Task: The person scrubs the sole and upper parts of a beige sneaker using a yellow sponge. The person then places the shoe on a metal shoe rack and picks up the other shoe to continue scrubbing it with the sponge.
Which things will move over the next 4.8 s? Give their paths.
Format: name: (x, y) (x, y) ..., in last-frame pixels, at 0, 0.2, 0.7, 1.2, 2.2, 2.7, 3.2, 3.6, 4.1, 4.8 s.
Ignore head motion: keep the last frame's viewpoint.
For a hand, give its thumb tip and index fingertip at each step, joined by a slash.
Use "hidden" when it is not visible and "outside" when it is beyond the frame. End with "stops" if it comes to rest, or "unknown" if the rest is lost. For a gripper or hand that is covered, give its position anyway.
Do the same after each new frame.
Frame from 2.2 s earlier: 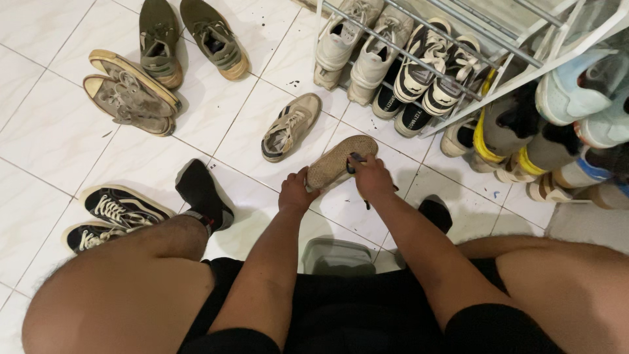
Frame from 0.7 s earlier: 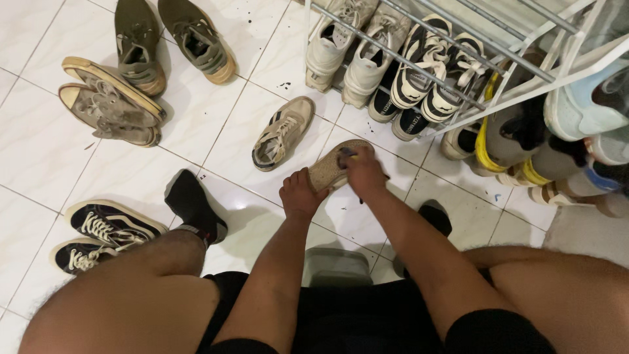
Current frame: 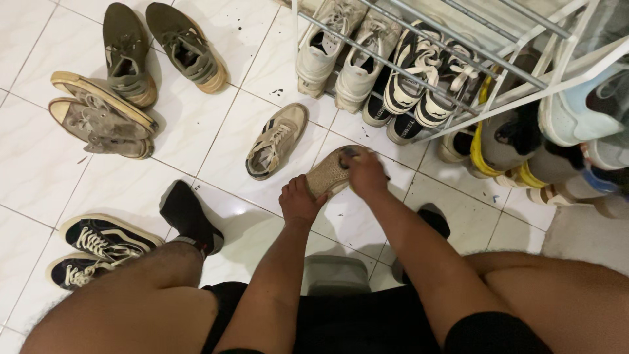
yellow and black scrubbing sponge: (353, 161) (334, 171) (350, 165) (367, 169) (332, 191) (356, 183) (339, 187) (335, 187) (354, 176) (350, 172)
left hand: (327, 197)/(304, 177) (327, 197)/(302, 176) (328, 198)/(303, 176) (325, 201)/(304, 178) (320, 208)/(299, 182) stops
right hand: (352, 167)/(342, 158) (337, 177)/(323, 168) (353, 173)/(340, 161) (367, 175)/(358, 160) (338, 200)/(321, 190) (357, 187)/(344, 176) (337, 192)/(327, 185) (330, 193)/(323, 187) (353, 181)/(343, 170) (348, 177)/(343, 163)

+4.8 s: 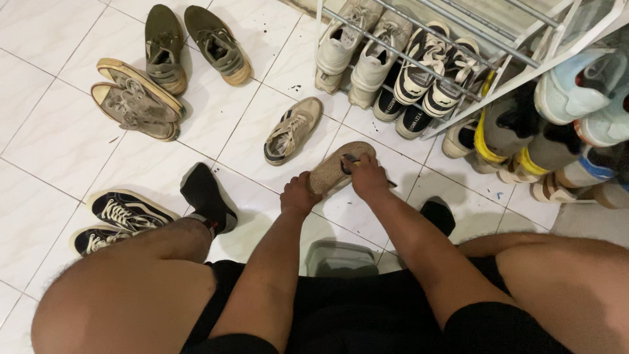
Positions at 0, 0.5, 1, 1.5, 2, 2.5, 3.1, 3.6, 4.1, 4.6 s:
yellow and black scrubbing sponge: (354, 166) (347, 177) (339, 183) (368, 173) (368, 171) (343, 171) (337, 167) (359, 158) (371, 166) (362, 169)
left hand: (323, 198)/(308, 173) (327, 197)/(311, 172) (329, 194)/(311, 169) (331, 193)/(313, 168) (331, 191)/(312, 169) (332, 189)/(312, 169) (332, 188)/(311, 169) (332, 190)/(312, 170) (329, 200)/(312, 172) (327, 191)/(306, 179)
right hand: (352, 170)/(348, 158) (352, 181)/(337, 174) (347, 194)/(328, 182) (367, 173)/(359, 161) (369, 173)/(361, 157) (346, 176)/(334, 165) (335, 174)/(325, 165) (356, 163)/(350, 150) (368, 166)/(364, 158) (361, 173)/(354, 159)

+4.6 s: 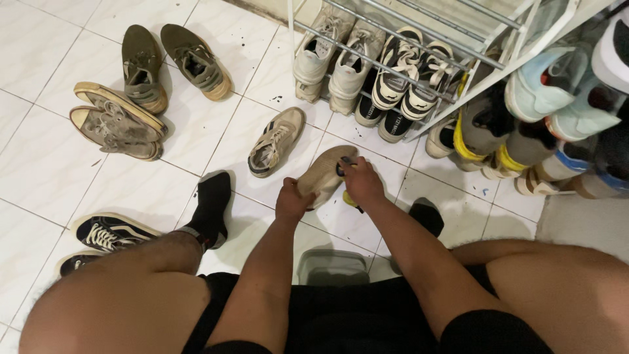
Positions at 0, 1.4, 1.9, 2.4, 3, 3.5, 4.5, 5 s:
left hand: (315, 195)/(294, 184) (307, 198)/(304, 189) (310, 203)/(310, 184) (314, 198)/(314, 183) (312, 200)/(317, 177) (311, 201)/(327, 178) stops

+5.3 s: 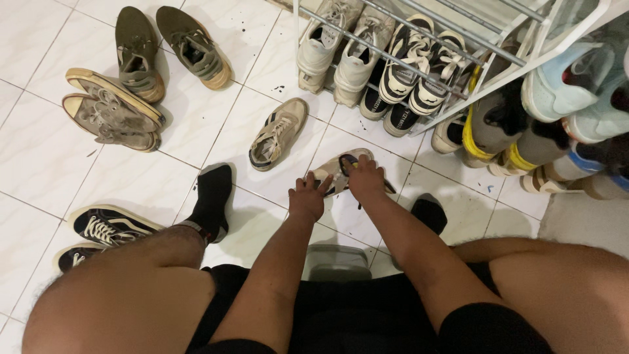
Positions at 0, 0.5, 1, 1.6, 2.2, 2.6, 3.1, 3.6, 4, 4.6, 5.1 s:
yellow and black scrubbing sponge: (352, 165) (347, 162) (342, 162) (344, 163) (337, 165) (360, 158) (342, 176) (344, 171) (337, 178) (334, 167) (345, 164)
right hand: (355, 176)/(345, 161) (342, 176)/(329, 161) (342, 176)/(330, 161) (347, 180)/(332, 161) (339, 175)/(326, 165) (363, 169)/(356, 152) (333, 172)/(334, 163) (342, 163)/(344, 148) (336, 181)/(326, 168) (338, 176)/(328, 165) (349, 175)/(339, 162)

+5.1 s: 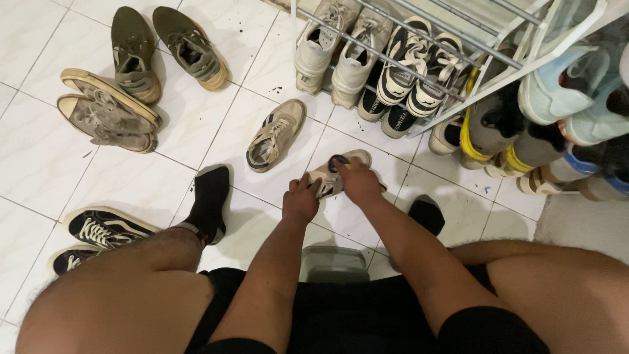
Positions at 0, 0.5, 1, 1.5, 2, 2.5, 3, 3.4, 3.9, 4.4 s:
yellow and black scrubbing sponge: (342, 165) (354, 167) (360, 163) (351, 162) (361, 162) (337, 165) (347, 169) (342, 169) (340, 160) (347, 173)
right hand: (346, 176)/(335, 163) (357, 177)/(349, 162) (361, 172)/(355, 155) (345, 181)/(343, 157) (363, 175)/(361, 154) (338, 180)/(330, 161) (346, 176)/(342, 167) (338, 181)/(325, 170) (341, 173)/(339, 151) (350, 175)/(345, 168)

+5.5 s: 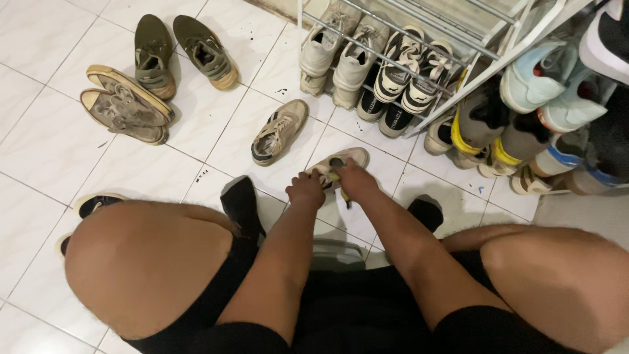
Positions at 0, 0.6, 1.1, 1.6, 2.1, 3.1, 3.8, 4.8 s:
beige sneaker: (334, 171) (334, 172) (333, 171) (333, 169) (332, 169) (333, 166) (333, 156) (389, 100)
yellow and black scrubbing sponge: (339, 171) (341, 165) (353, 150) (353, 162) (340, 160) (383, 175) stops
left hand: (318, 191)/(316, 173) (314, 191)/(314, 172) (316, 194)/(314, 171) (317, 193)/(314, 169) (317, 192)/(313, 169) (316, 185)/(313, 182) (325, 171)/(325, 167) (390, 139)/(387, 132)
right hand: (342, 179)/(334, 171) (346, 175)/(337, 159) (359, 166)/(352, 150) (360, 179)/(353, 170) (351, 183)/(336, 173) (350, 173)/(353, 160) (353, 161)/(341, 140) (398, 124)/(393, 100)

